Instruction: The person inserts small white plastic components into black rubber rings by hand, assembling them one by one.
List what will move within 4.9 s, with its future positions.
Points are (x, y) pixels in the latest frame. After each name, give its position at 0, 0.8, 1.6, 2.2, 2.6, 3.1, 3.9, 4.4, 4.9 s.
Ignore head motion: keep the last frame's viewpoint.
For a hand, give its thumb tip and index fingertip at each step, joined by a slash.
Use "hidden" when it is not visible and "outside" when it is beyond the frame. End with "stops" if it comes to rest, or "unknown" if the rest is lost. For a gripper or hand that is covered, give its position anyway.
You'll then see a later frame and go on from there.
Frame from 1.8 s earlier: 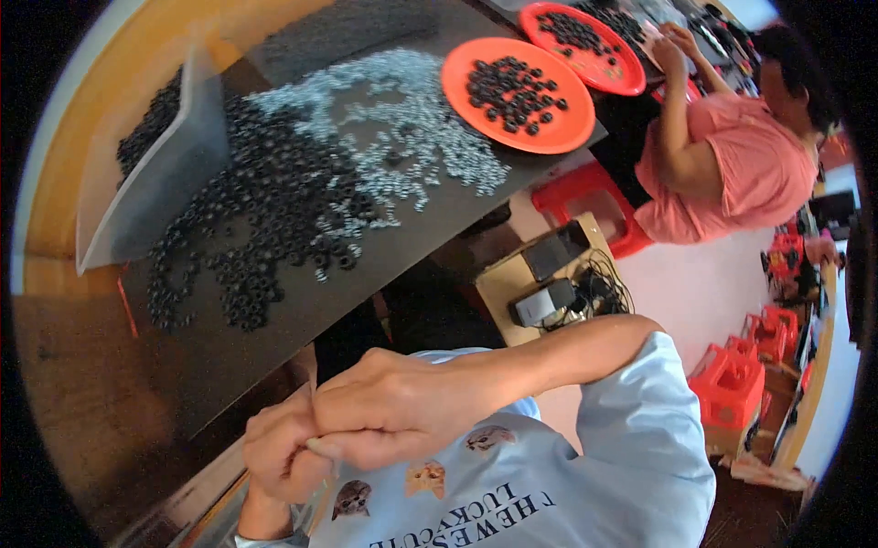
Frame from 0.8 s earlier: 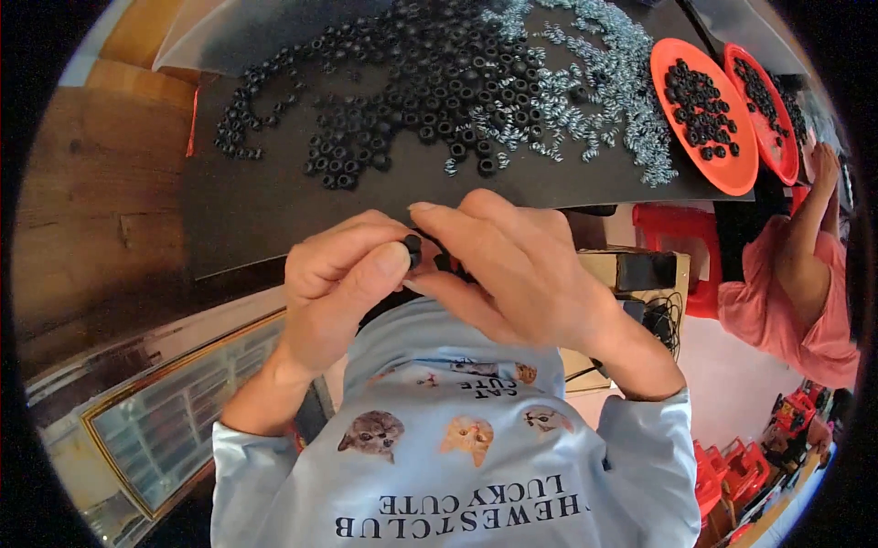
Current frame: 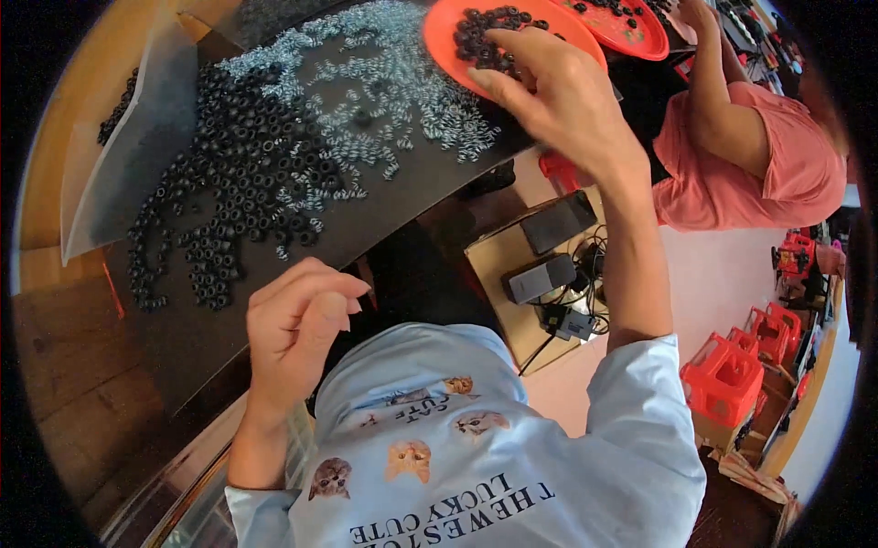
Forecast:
black rounded ring: hidden hidden (244, 265) (260, 276) (257, 291) (262, 293) (264, 278) (232, 287) (266, 289)
left hand: (342, 295)/(356, 290) (322, 313)/(296, 333) (307, 322)/(282, 341) (242, 296)/(268, 286) (231, 281)/(263, 274) (236, 280)/(277, 287) (246, 287)/(280, 263) (216, 292)/(241, 276) (253, 289)/(271, 287)
right hand: (482, 79)/(497, 36) (304, 254)/(276, 232) (256, 270)/(248, 255) (273, 289)/(244, 265) (284, 307)/(246, 282) (273, 306)/(254, 284) (289, 289)/(253, 268) (322, 204)/(307, 181) (278, 162)/(258, 151)

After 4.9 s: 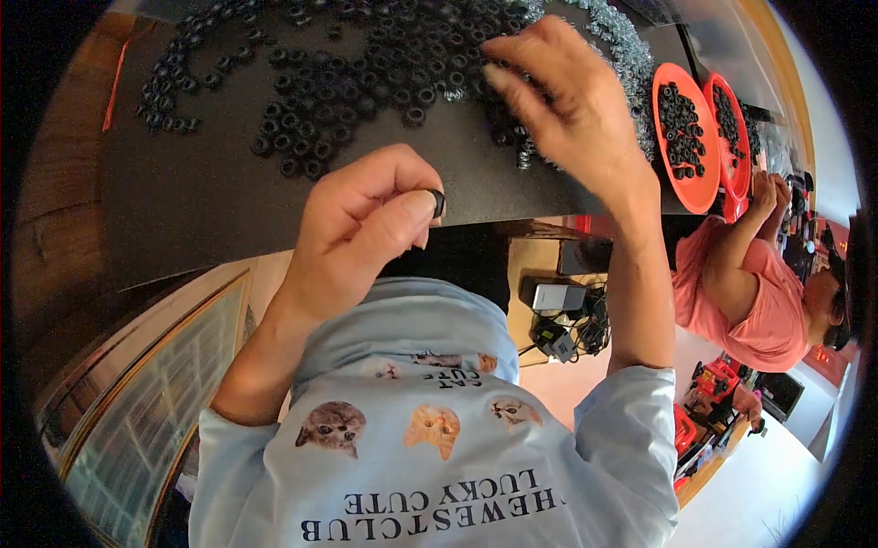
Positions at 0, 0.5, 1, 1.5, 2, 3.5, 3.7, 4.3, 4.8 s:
black rounded ring: (435, 204) (431, 206) (442, 203) (429, 202) (429, 210) (433, 226) (441, 225) (427, 161) (433, 173)
small silvery spring: hidden hidden hidden hidden hidden hidden hidden (465, 104) (452, 174)
left hand: (422, 195)/(434, 204) (420, 201)/(426, 210) (431, 205)/(433, 211) (418, 195)/(429, 208) (419, 205)/(429, 213) (428, 228)/(431, 219) (433, 228)/(437, 219) (405, 151)/(429, 162) (412, 165)/(437, 161)
right hand: (506, 76)/(495, 48) (470, 93)/(468, 81) (477, 86)/(474, 71) (534, 45)/(518, 17) (594, 30)/(582, 9) (558, 14)/(555, 6) (560, 17)/(560, 9) (504, 107)/(480, 94) (470, 182)/(455, 168)

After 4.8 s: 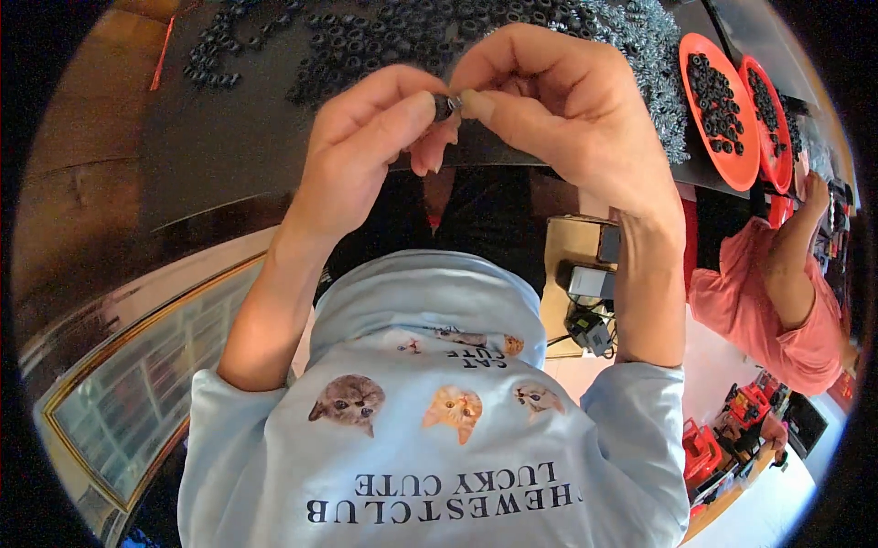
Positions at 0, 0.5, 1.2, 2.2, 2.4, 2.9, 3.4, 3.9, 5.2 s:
black rounded ring: (442, 107) (433, 101) (453, 110) (430, 95) (435, 101) (454, 104) (461, 110) (457, 116) (455, 134)
small black plug: hidden hidden hidden (454, 47) (462, 81) (475, 105) (472, 109) (464, 124) (466, 143)
left hand: (418, 95)/(448, 98) (405, 82)/(444, 90) (435, 104)/(459, 119) (401, 90)/(438, 101) (405, 91)/(438, 104) (434, 91)/(464, 107) (445, 99)/(466, 120) (438, 92)/(461, 126) (451, 126)/(460, 139)
right hand: (475, 110)/(460, 97) (445, 93)/(451, 89) outside (462, 34)/(451, 30) (482, 75)/(473, 63) (494, 105)/(482, 94) (488, 116)/(482, 107) (467, 136)/(482, 128) (462, 151)/(474, 121)

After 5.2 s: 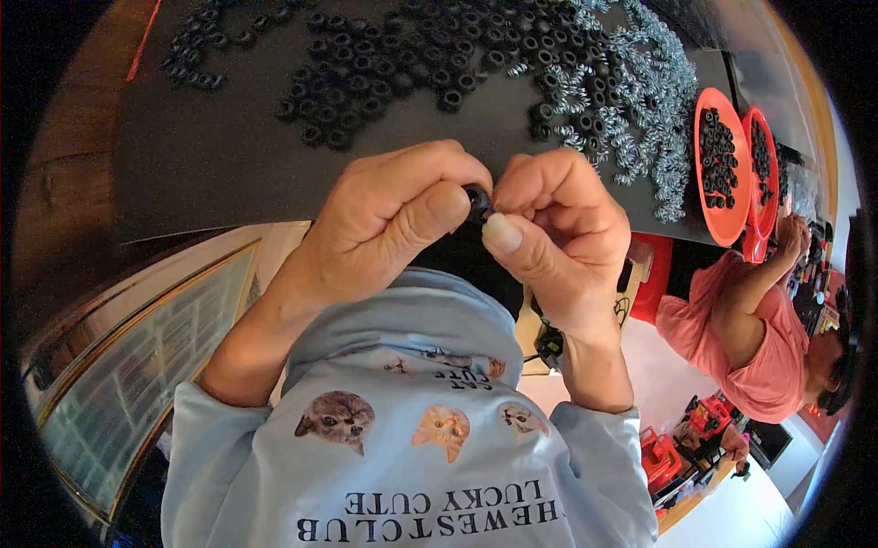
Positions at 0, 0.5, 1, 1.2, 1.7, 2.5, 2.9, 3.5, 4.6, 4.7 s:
black rounded ring: (475, 203) (480, 214) (475, 208) (468, 194) (461, 175) (476, 167) hidden hidden hidden hidden
small black plug: (486, 215) (492, 232) (482, 225) (481, 214) (477, 184) hidden hidden hidden hidden hidden
left hand: (476, 201)/(474, 201) (464, 217)/(479, 215) (471, 212)/(479, 207) (467, 197)/(476, 194) (437, 171)/(481, 161) (442, 152)/(475, 168) (428, 180)/(433, 218) (460, 161)/(456, 194) (478, 193)/(457, 212) (474, 195)/(453, 214)
right hand: (481, 227)/(496, 191) (491, 244)/(486, 162) (484, 233)/(479, 170) (463, 223)/(470, 160) (467, 217)/(475, 128) (474, 202)/(514, 166) (463, 245)/(489, 240) (662, 182)/(674, 186) (574, 4)/outside (568, 17)/outside

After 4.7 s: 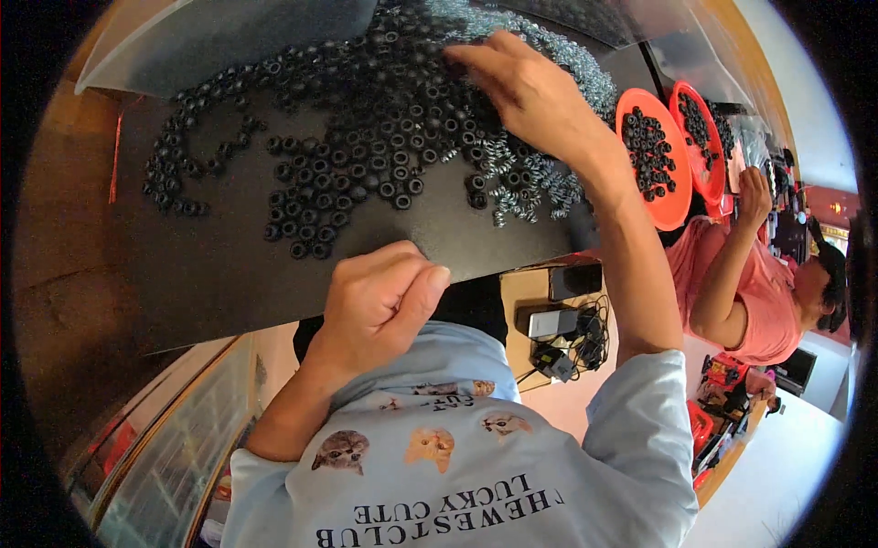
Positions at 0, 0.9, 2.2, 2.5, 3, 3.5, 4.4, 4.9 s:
black rounded ring: hidden hidden (410, 263) (407, 269) (438, 265) (436, 259) (421, 255) (437, 257)
left hand: (437, 271)/(424, 288) (441, 272)/(434, 284) (397, 277)/(421, 237) (370, 251)/(423, 270) (411, 252)/(446, 251) (411, 255)/(451, 238) (405, 248)/(430, 243) (423, 245)/(440, 259)
right hand: (486, 75)/(460, 51) (497, 47)/(489, 42) (452, 277)/(426, 252) (445, 285)/(425, 244) (451, 286)/(444, 252) (457, 275)/(462, 244) (526, 166)/(521, 138) (534, 69)/(524, 57)

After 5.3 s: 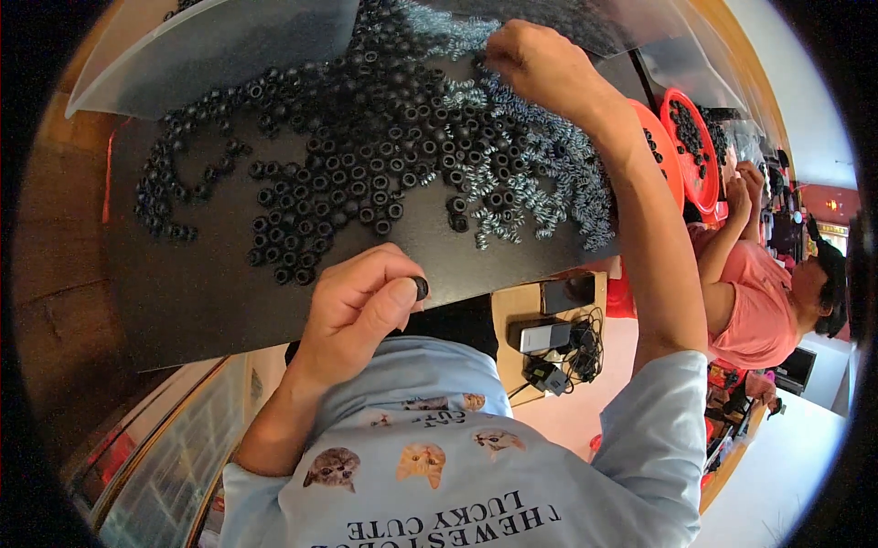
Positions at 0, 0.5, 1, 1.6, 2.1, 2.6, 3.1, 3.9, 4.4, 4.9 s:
black rounded ring: (418, 288) (410, 279) (377, 256) (358, 245) (371, 248) (384, 252) (384, 253) (407, 267) (409, 272) (416, 274)
small silvery spring: hidden hidden (382, 260) hidden hidden (383, 240) hidden hidden hidden hidden
left hand: (409, 283)/(418, 291) (391, 271)/(414, 281) (347, 247)/(392, 245) (328, 233)/(378, 218) (333, 229)/(374, 222) (351, 237)/(387, 232) (357, 239)/(394, 240) (388, 259)/(417, 273) (388, 267)/(415, 274) (396, 266)/(421, 278)
right hand: (500, 60)/(500, 53) (474, 59)/(481, 51) (400, 258)/(387, 257) (377, 232)/(362, 229) (377, 246)/(374, 232) (401, 261)/(394, 236) (401, 272)/(388, 245) (407, 108)/(389, 94) (375, 134)/(341, 123) (346, 91)/(340, 87)

